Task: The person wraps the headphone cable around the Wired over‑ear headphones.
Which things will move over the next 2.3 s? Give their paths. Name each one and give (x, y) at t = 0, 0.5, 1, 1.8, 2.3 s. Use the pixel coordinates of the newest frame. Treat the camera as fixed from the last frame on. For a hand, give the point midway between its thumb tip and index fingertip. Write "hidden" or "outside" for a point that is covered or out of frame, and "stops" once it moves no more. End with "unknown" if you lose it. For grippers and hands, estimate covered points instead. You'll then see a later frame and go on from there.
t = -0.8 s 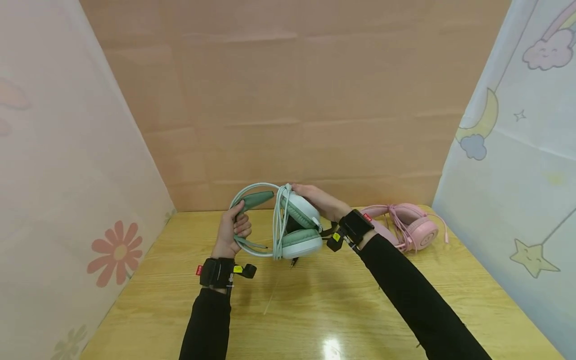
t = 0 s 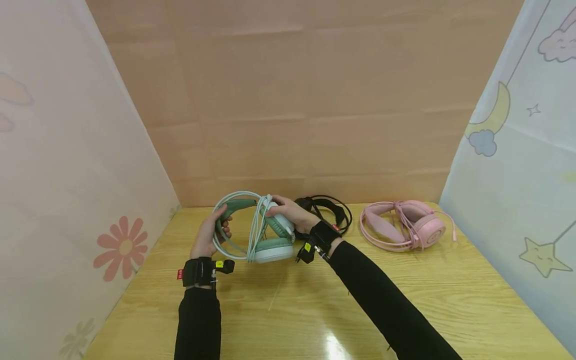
mint green over-ear headphones: (256, 229) (245, 234) (245, 237) (238, 226) (238, 224)
left hand: (230, 214) (219, 219) (216, 225) (206, 228) (207, 227)
right hand: (270, 206) (263, 214) (264, 218) stops

